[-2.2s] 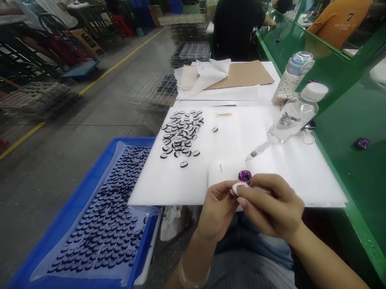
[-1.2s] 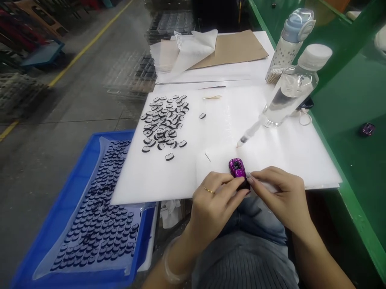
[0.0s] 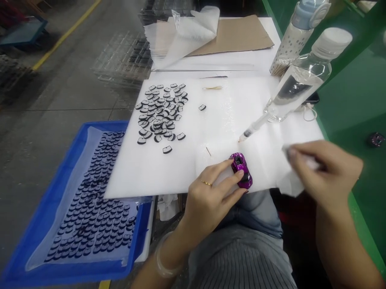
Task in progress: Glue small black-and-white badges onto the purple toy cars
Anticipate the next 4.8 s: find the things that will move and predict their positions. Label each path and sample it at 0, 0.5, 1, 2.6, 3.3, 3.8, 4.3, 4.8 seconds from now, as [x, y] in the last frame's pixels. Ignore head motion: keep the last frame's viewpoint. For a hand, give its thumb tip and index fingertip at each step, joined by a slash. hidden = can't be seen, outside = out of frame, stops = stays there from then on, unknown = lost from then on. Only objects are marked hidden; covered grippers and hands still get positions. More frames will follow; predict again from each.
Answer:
purple toy car: [241, 170] [249, 168] outside outside hidden hidden hidden hidden
purple toy car: [375, 140] [375, 140] outside [247, 177] stops
white wiping cloth: [294, 173] [294, 146] [294, 146] [294, 146] [294, 146] [294, 146] [294, 146] hidden
glue syringe: [255, 127] [255, 127] [255, 127] hidden [307, 155] [308, 182] [308, 181] [270, 120]
left hand: [242, 184]/[241, 173] [244, 212]/[230, 166] [238, 190]/[241, 174] [251, 186]/[248, 161] stops
right hand: [282, 151]/[282, 149] [248, 172]/[254, 153] outside unknown

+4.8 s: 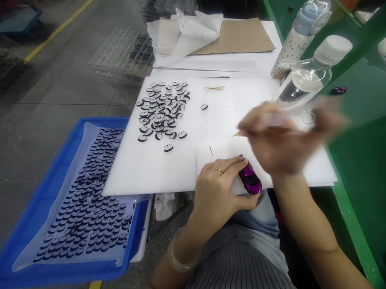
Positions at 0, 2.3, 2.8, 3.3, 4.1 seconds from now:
purple toy car: [250, 177] [242, 164] stops
white wiping cloth: hidden hidden [339, 134] [241, 199] [252, 180]
glue syringe: [274, 122] [242, 125] stops
small black badge piece: hidden hidden [117, 205] [227, 199] [240, 185]
left hand: [252, 187]/[248, 163] [102, 204]/[100, 195] [127, 196]/[126, 203] [217, 203]/[216, 203] [238, 187]/[241, 176]

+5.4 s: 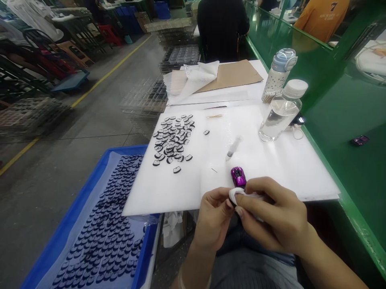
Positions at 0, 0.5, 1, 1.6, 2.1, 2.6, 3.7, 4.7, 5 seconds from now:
purple toy car: [239, 178] [239, 178] [239, 178] [239, 178] [239, 178] [239, 178] [239, 181] [335, 173] [355, 199]
purple toy car: [360, 140] [360, 140] [360, 140] [360, 140] [360, 140] [360, 140] [360, 140] [360, 140] outside
white wiping cloth: [238, 194] [316, 153] [299, 92] [299, 94] [239, 191] [275, 188] [251, 183] [294, 169] [294, 169]
clear bottle with white cap: [282, 112] [282, 112] [282, 116] [278, 119] [273, 119] stops
small black badge piece: [231, 202] [238, 200] [235, 198] [233, 200] [230, 200] [236, 203] [242, 188] hidden hidden
left hand: [239, 202]/[239, 195] [235, 203]/[236, 193] [229, 197]/[236, 190] [228, 199]/[235, 192] [228, 200]/[234, 191] [240, 202]/[238, 193] [239, 192]/[241, 176] unknown
right hand: [247, 205]/[235, 200] [303, 148]/[300, 142] [293, 97]/[304, 83] [297, 94]/[307, 83] [246, 198]/[236, 197] [269, 185]/[268, 187] [251, 185]/[248, 184] [329, 177]/[340, 166] outside

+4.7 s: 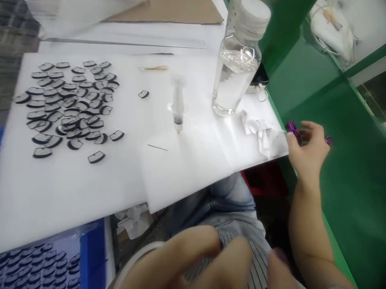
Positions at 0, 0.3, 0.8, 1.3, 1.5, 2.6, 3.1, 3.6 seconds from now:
purple toy car: [293, 132] [307, 152] stops
purple toy car: [329, 141] [329, 141] [181, 167] [196, 183] [199, 175] [202, 173] [206, 173] [207, 172]
glue syringe: [178, 104] [178, 104] [178, 104] [225, 96] [257, 119] [271, 186] [270, 148] [271, 147]
right hand: [285, 137]/[294, 126] [323, 134]/[331, 134] [206, 163]/[198, 160] [179, 102]/[179, 111] unknown

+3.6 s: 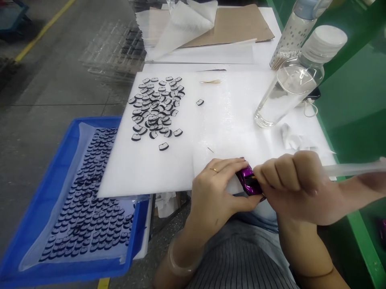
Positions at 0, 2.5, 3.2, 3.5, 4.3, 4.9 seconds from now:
purple toy car: [249, 180] [240, 162] stops
white wiping cloth: [296, 140] hidden hidden [278, 194] [250, 205] [255, 197]
glue syringe: [326, 171] [250, 125] stops
small black badge piece: hidden hidden [125, 205] [108, 225] [246, 213] [235, 214]
left hand: [256, 189]/[249, 165] [101, 198]/[102, 196] [113, 200]/[108, 202] [98, 221]/[88, 225] [253, 224]/[254, 207] [226, 216]/[236, 202]

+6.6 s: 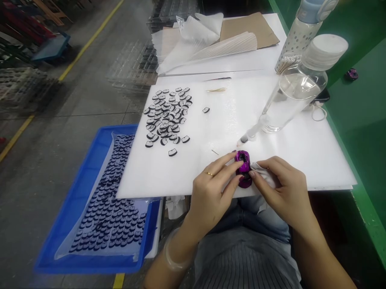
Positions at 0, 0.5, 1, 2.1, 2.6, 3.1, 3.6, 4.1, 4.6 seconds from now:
purple toy car: [243, 169] [243, 169] [244, 168] hidden hidden outside hidden hidden hidden
purple toy car: [351, 75] [351, 75] [351, 75] [360, 89] outside [272, 197] [247, 187] [244, 179] [244, 180]
white wiping cloth: [260, 171] [262, 168] [288, 159] [306, 158] stops
glue syringe: [252, 132] [252, 132] [252, 132] [252, 132] [252, 132] [252, 132] [260, 142] [313, 154] [315, 161]
left hand: [237, 173]/[243, 163] [244, 182]/[247, 161] [246, 182]/[244, 173] unknown
right hand: [254, 171]/[255, 171] [260, 172]/[258, 170] [288, 155]/[288, 152] [352, 91]/[361, 88] [368, 146]/[375, 140] [238, 147]/[253, 133] [275, 142]/[257, 153] [373, 133]/[304, 176] outside/[302, 177]

